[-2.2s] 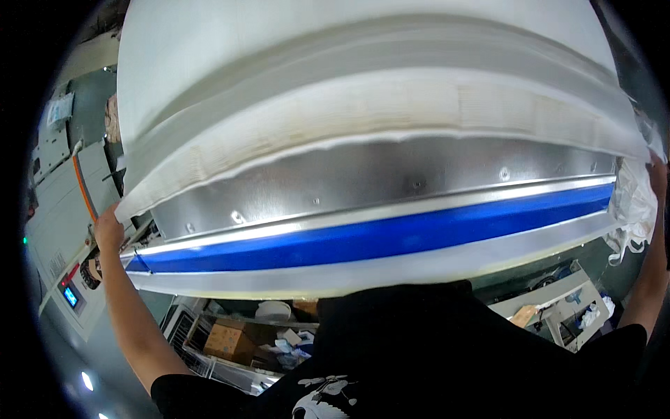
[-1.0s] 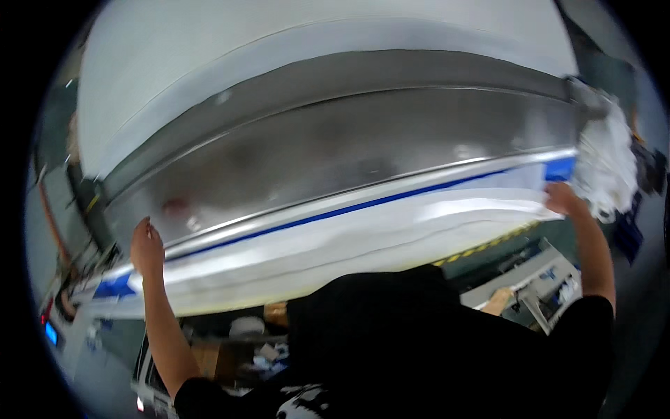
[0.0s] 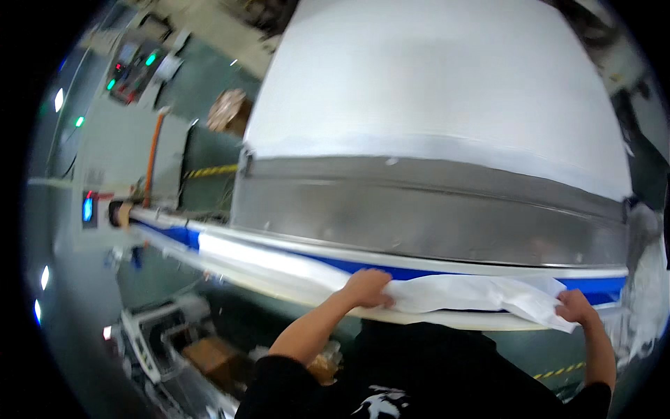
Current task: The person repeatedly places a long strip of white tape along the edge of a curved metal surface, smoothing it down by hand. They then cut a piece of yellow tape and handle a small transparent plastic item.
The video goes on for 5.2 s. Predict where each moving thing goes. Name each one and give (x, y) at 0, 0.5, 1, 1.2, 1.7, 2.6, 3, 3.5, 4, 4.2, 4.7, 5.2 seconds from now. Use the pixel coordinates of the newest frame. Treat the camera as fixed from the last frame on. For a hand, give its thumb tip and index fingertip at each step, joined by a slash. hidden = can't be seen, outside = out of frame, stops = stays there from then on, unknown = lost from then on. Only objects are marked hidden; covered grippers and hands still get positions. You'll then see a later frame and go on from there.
long white folded strip: (393, 291) (510, 262) (578, 280) hidden hidden hidden hidden hidden hidden hidden hidden hidden
long white folded strip: hidden hidden hidden hidden hidden hidden hidden hidden hidden (317, 138) (321, 145) (380, 164)
left hand: (394, 304)/(387, 288) (504, 295)/(515, 261) (540, 315)/(564, 268) (461, 257)/(472, 227) (348, 233)/(345, 221) (300, 186)/(293, 175) (271, 154)/(259, 141) (270, 153)/(263, 140) (270, 155)/(266, 143) (270, 155)/(266, 144) (269, 163)/(264, 152) (260, 170)/(264, 152)
right hand: (557, 313)/(559, 304) (495, 308)/(504, 277) (583, 311)/(590, 290) unknown

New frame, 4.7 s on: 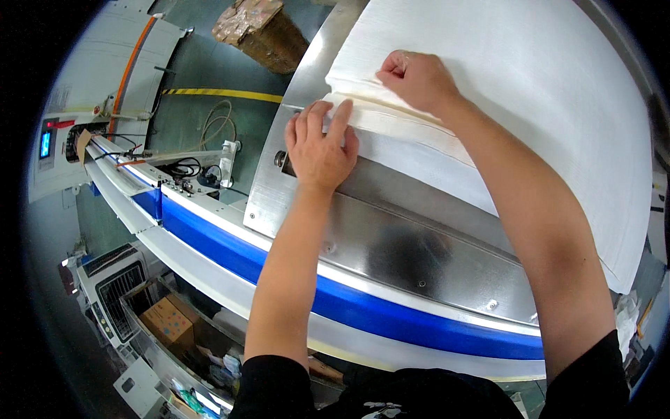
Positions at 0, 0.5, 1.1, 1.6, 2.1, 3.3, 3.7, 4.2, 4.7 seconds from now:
long white folded strip: (445, 141) (492, 195) (550, 248) (533, 244) (528, 276) (460, 330) (426, 313) stops
left hand: (344, 131)/(344, 110) (316, 135)/(331, 104) (276, 100)/(276, 97) (262, 108)/(270, 101) (213, 165)/(227, 152) (325, 233)/(317, 217) (311, 231)/(304, 212) (377, 178)/(368, 158) (386, 183)/(374, 162)
right hand: (378, 77)/(386, 74) (560, 219)/(560, 221) (614, 286)/(615, 278) (616, 297)/(618, 288) (619, 338)/(623, 327) (559, 361)/(563, 350) (554, 343)/(558, 339) (524, 250)/(525, 245) (371, 80)/(375, 77)

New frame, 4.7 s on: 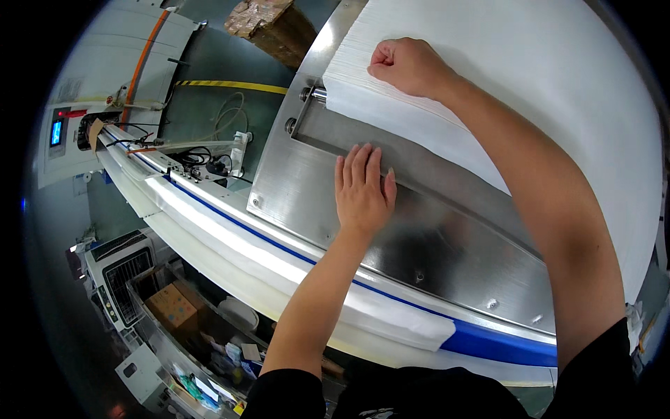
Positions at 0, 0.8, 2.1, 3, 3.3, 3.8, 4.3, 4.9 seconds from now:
long white folded strip: hidden hidden (569, 249) (590, 266) (513, 338) (468, 344) (433, 325) (176, 189)
left hand: (389, 172)/(378, 151) (353, 98)/(351, 70) (283, 83)/(281, 83) (235, 91)/(252, 79) (223, 222)/(234, 215) (246, 262)/(243, 257) (280, 221)/(279, 201) (344, 248)/(342, 231)
right hand: (375, 69)/(380, 66) (381, 62)/(387, 61) (621, 281)/(618, 284) (631, 333)/(635, 322) (600, 368)/(601, 358) (579, 374)/(578, 373) (565, 377)/(567, 371) (557, 355)/(563, 350)

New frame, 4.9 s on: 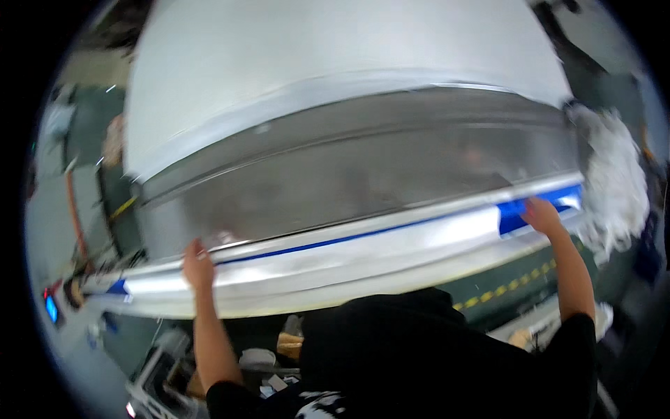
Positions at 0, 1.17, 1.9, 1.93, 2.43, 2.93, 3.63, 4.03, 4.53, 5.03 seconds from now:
long white folded strip: hidden hidden hidden hidden (251, 114) (298, 121) (393, 131) (388, 144) (364, 118) (375, 267)
left hand: (203, 247)/(198, 238) (188, 189)/(178, 180) (151, 161)/(140, 151) (152, 161)/(140, 151) (153, 161)/(143, 153) (151, 187)/(146, 175) (134, 184)/(135, 179) (128, 195)/(129, 189) (105, 207)/(109, 192) (164, 297)/(169, 294)
right hand: (523, 216)/(529, 206) (149, 137)/(154, 133) (151, 134)/(156, 129) (151, 134)/(156, 128) (152, 135)/(157, 128) (194, 137)/(205, 130) (530, 89)/(531, 86) (563, 114)/(560, 106) (608, 128)/(604, 117) (590, 217)/(587, 212)

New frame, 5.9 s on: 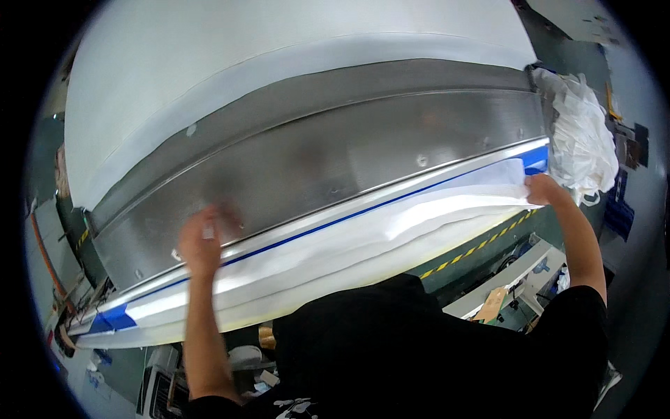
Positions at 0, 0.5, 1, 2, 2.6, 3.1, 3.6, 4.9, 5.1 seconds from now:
long white folded strip: (351, 233) (340, 243) (203, 290) (203, 290) hidden hidden hidden hidden hidden
left hand: (216, 220)/(215, 209) (373, 204)/(378, 188) (298, 264)/(300, 251) (301, 331)/(296, 322) (303, 345)/(298, 340) (301, 400)/(300, 398) outside outside outside
right hand: (534, 200)/(533, 192) (486, 200)/(486, 182) (454, 193)/(457, 184) (296, 300)/(286, 293) (274, 350)/(270, 342) (260, 371)/(253, 366) (295, 390)/(290, 387) outside outside

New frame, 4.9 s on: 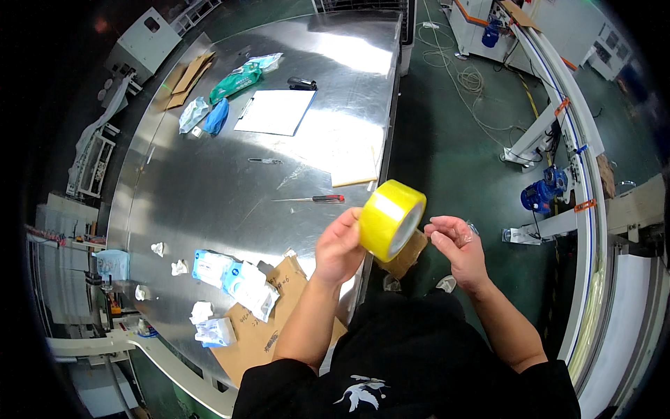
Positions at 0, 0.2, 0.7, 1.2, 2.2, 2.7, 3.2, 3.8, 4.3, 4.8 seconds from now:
yellow tape roll: (393, 220) (404, 216) (414, 226) (414, 230) (417, 229) (425, 229) (422, 227) (423, 230) (417, 245) (427, 260)
left hand: (354, 227)/(375, 214) (382, 235)/(393, 208) (398, 245)/(404, 207) (391, 249)/(410, 216) (390, 244)/(406, 212) (419, 260)/(417, 227) (414, 263)/(413, 246) (413, 264)/(412, 248) (420, 272)/(417, 253) (427, 274)/(421, 263)
right hand: (434, 240)/(430, 224) (429, 252)/(427, 234) (431, 235)/(423, 222) (444, 223)/(430, 217) (430, 248)/(425, 225) (450, 229)/(434, 215) (446, 235)/(449, 217) (446, 237)/(448, 237) (448, 242)/(450, 239) (448, 247)/(448, 244)

